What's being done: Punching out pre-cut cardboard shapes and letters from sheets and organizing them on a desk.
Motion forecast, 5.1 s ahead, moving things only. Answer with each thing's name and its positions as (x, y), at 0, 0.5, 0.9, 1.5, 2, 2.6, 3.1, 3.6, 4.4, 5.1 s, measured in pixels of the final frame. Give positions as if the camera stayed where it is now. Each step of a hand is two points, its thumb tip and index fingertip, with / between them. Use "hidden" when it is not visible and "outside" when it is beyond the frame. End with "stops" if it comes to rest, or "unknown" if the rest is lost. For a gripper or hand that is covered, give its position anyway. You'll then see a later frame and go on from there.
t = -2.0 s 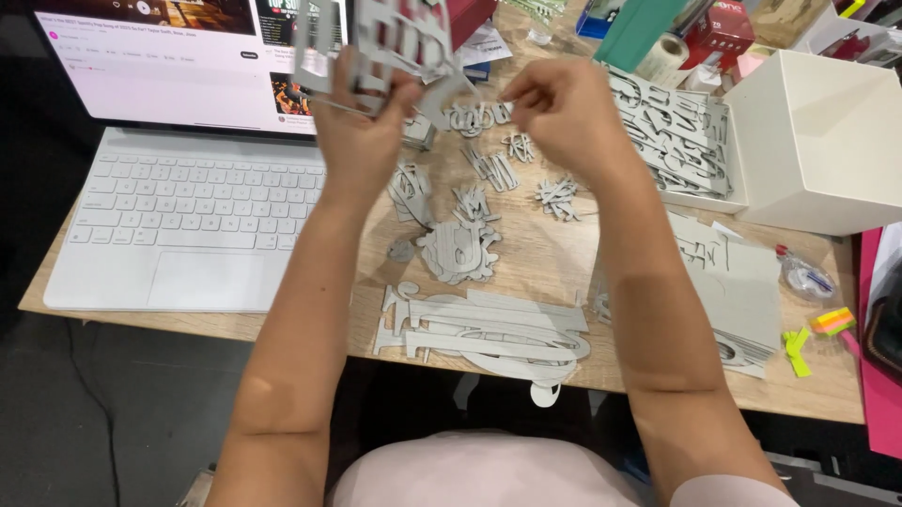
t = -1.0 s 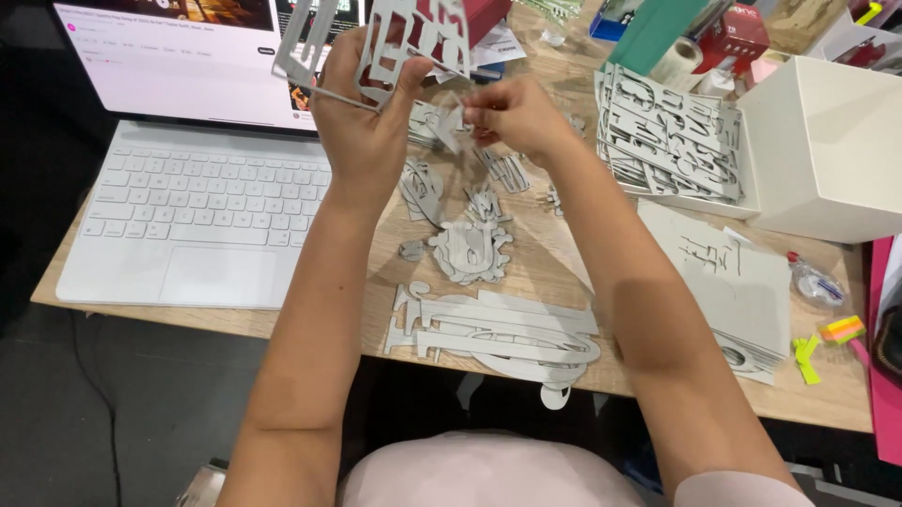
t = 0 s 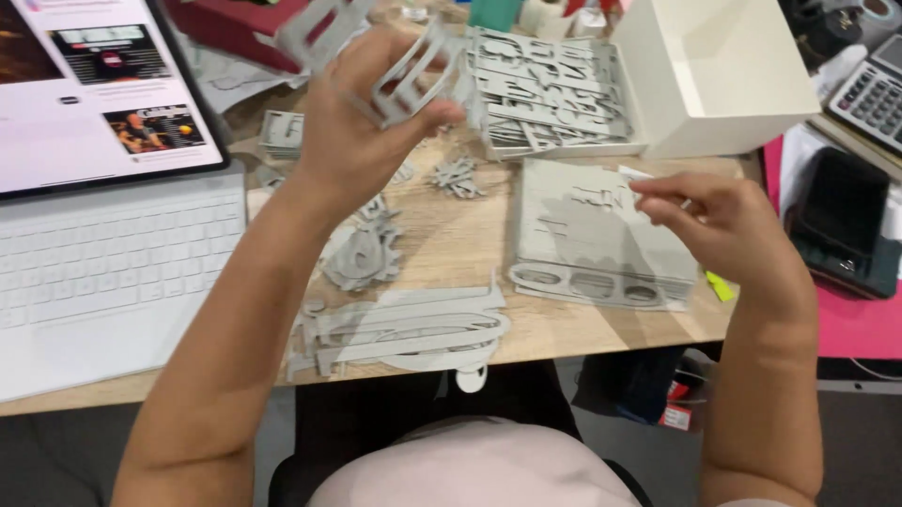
punched-out grey cardboard frame: (406, 63) (550, 56) (555, 79) (555, 79) (555, 79) hidden hidden hidden hidden hidden
grey cardboard strip with oval holes: (589, 284) (589, 284) (589, 284) (591, 261) (581, 213) (539, 85) (532, 80) stops
pre-cut grey cardboard letter sheet: (599, 218) (599, 218) (599, 218) (599, 218) (599, 218) (599, 218) (599, 218) (597, 198) (610, 177) (421, 98)
left hand: (464, 105)/(444, 61) (526, 55)/(501, 40) (539, 114)/(519, 55) (523, 277)/(528, 226) (492, 203)/(494, 191) (496, 74)/(467, 42) (548, 263)/(561, 163) (550, 261)/(576, 152) (562, 226)/(578, 123) (439, 141)/(432, 95)
right hand: (644, 205)/(630, 187) (680, 283)/(668, 268) (629, 264)/(631, 230) (613, 277)/(618, 249) (648, 256)/(649, 232) (644, 271)/(642, 244) (625, 256)/(622, 226) (625, 253)/(626, 225) (710, 197)/(693, 186) (496, 116)/(478, 89)

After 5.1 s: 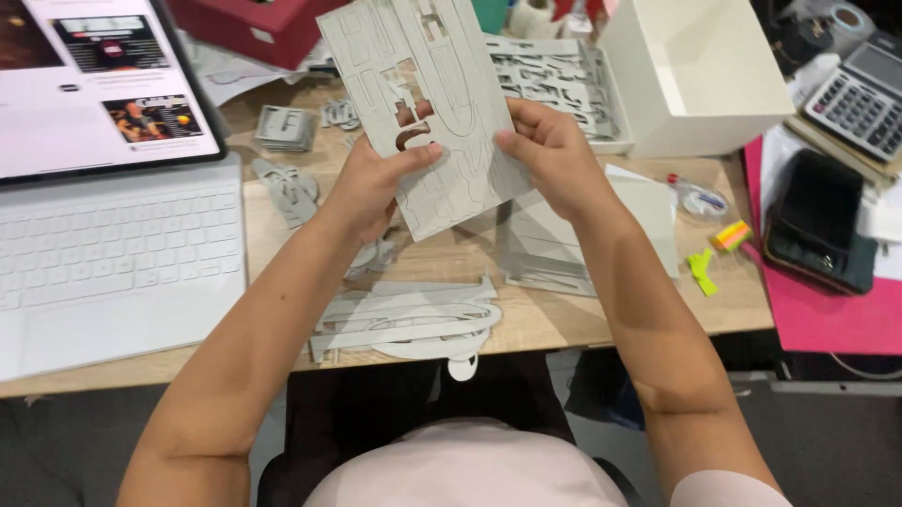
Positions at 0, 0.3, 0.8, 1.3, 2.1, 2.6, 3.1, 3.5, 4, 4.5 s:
pre-cut grey cardboard letter sheet: (427, 110) (386, 100) (383, 119) (394, 132) (392, 147) (392, 142) (390, 140) (398, 139) stops
left hand: (441, 150)/(437, 108) (403, 169)/(413, 115) (410, 133)/(418, 122) (396, 143)/(436, 132) (407, 127)/(417, 143) (427, 145)/(421, 143) (411, 136)/(418, 146) (440, 174)/(421, 153) (441, 173)/(432, 152) (443, 173)/(432, 157)
right hand: (497, 130)/(481, 105) (446, 99)/(440, 74) (424, 140)/(429, 99) (433, 144)/(448, 120) (421, 169)/(431, 158) (430, 151)/(441, 126) (447, 149)/(444, 138) (444, 132)/(453, 134) (453, 138)/(455, 138) (450, 140)/(449, 142)

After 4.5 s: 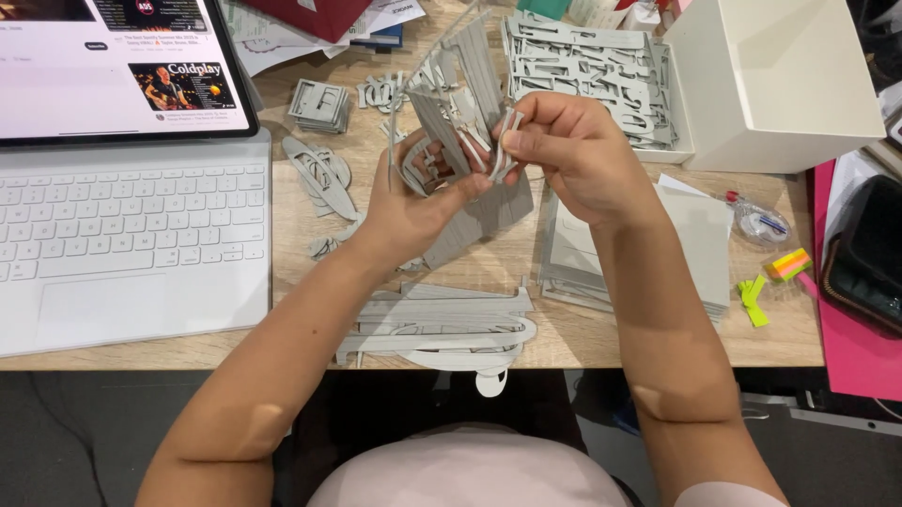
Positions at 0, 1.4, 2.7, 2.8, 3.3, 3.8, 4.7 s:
pre-cut grey cardboard letter sheet: (454, 134) (198, 58) (357, 97) (373, 107) (386, 103) (397, 116) (388, 128)
left hand: (493, 176)/(482, 156) (107, 0)/(109, 37) (343, 107)/(346, 52) (353, 109)/(360, 60) (393, 121)/(387, 84) (402, 132)/(403, 94) (394, 115)/(400, 94)
right hand: (504, 139)/(502, 141) (505, 121)/(524, 103) (480, 109)/(478, 96) (467, 120)/(465, 96) (435, 145)/(444, 110) (425, 142)/(440, 127) (493, 125)/(480, 114)

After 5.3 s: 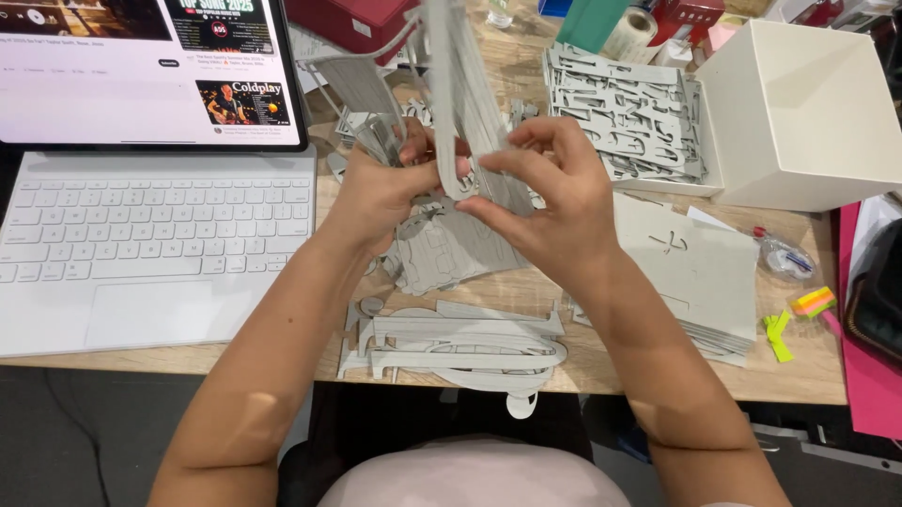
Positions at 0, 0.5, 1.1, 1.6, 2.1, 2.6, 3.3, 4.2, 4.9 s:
pre-cut grey cardboard letter sheet: (423, 155) (427, 160) (442, 154) (449, 124) (450, 134) (417, 120) (368, 98) (423, 121) (395, 120)
large grey cardboard letter cutout: (458, 99) (437, 108) (482, 107) (486, 89) (491, 107) (517, 110) (499, 133) (557, 106) (445, 93)
left hand: (472, 160)/(413, 168) (474, 161)/(410, 168) (480, 186)/(441, 161) (504, 197)/(448, 90) (497, 192)/(461, 95) (469, 161)/(422, 69) (402, 118)/(338, 47) (436, 172)/(423, 61) (450, 179)/(405, 97)
right hand: (464, 190)/(488, 158) (466, 205)/(479, 146) (493, 170)/(497, 178) (506, 152)/(513, 161) (516, 149)/(498, 169) (541, 136)/(531, 159) (540, 152)/(522, 156) (545, 137)/(532, 154) (491, 193)/(495, 162)

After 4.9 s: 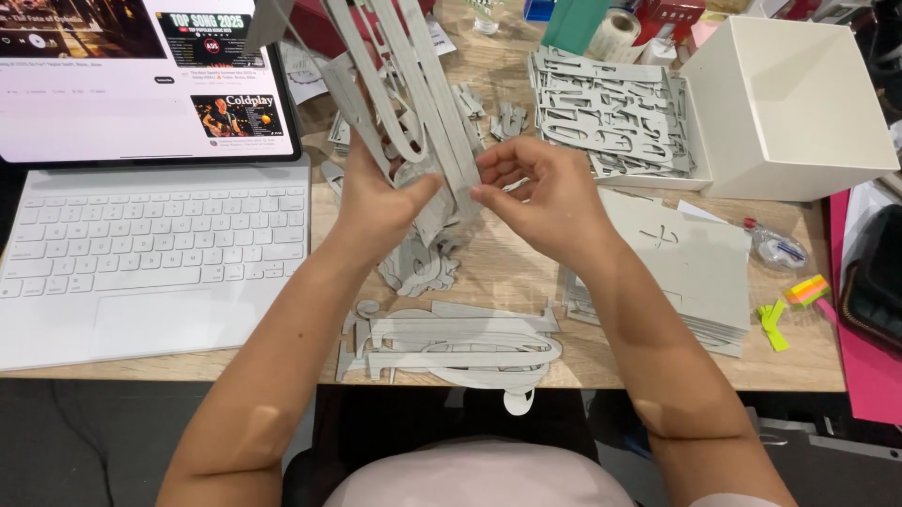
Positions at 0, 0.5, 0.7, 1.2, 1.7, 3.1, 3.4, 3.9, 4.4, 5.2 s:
pre-cut grey cardboard letter sheet: (383, 127) (398, 118) (393, 110) (399, 94) (407, 86) (384, 121) (374, 84) (398, 85) (400, 112) (413, 121)
large grey cardboard letter cutout: (430, 99) (462, 90) (464, 83) (453, 81) (474, 80) hidden (487, 328) (461, 352) stops
left hand: (439, 182)/(392, 103) (469, 168)/(381, 66) (429, 140)/(371, 73) (422, 128)/(429, 118) (473, 177)/(464, 177) (356, 88)/(342, 61) (364, 100)/(316, 37) (386, 115)/(346, 58) (420, 156)/(435, 112) (472, 178)/(437, 115)
right hand: (478, 193)/(481, 163) (483, 178)/(496, 145) (488, 171)/(497, 137) (480, 170)/(494, 137) (487, 166)/(497, 138) (594, 268)/(584, 291) (449, 379)/(470, 379) (468, 150)/(470, 113) (463, 156)/(481, 121) (470, 166)/(482, 156)

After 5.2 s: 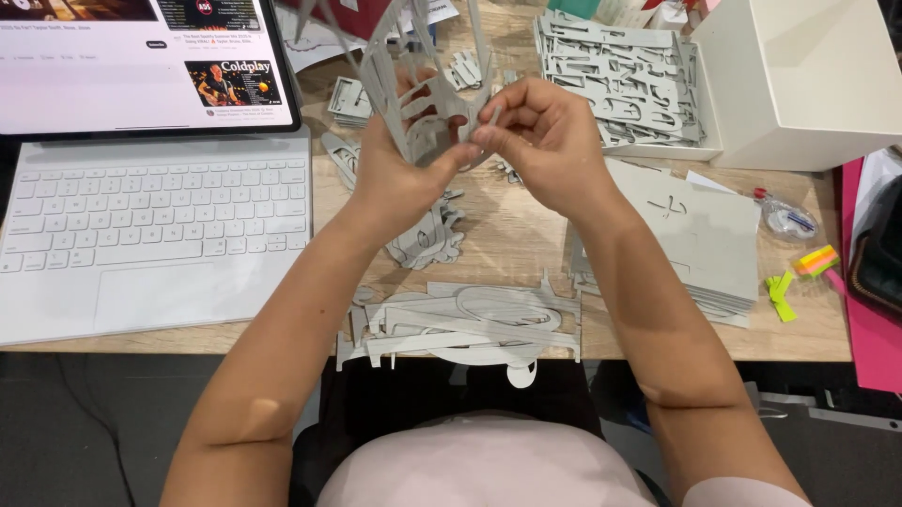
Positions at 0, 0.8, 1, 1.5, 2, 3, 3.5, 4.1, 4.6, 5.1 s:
pre-cut grey cardboard letter sheet: (416, 85) (368, 53) (354, 53) (333, 40) (298, 46) (376, 42) (399, 41) (412, 58) (386, 41) (378, 48)
small angular grey cardboard letter: (490, 120) (532, 101) (529, 111) (507, 92) (509, 100) hidden hidden hidden (511, 92) hidden
left hand: (477, 143)/(440, 78) (382, 76)/(354, 43) (355, 69)/(324, 33) (337, 55)/(290, 28) (281, 33)/(238, 40) (387, 71)/(399, 46) (441, 115)/(413, 39) (441, 117)/(419, 48) (405, 89)/(371, 21) (409, 89)/(372, 19)
right hand: (475, 132)/(487, 121) (521, 107)/(533, 102) (539, 116)/(536, 110) (523, 102)/(510, 84) (522, 82)/(502, 103) (431, 128)/(446, 111) (465, 105)/(485, 102) (486, 90)/(482, 131) (590, 70)/(588, 64) (443, 120)/(444, 108)

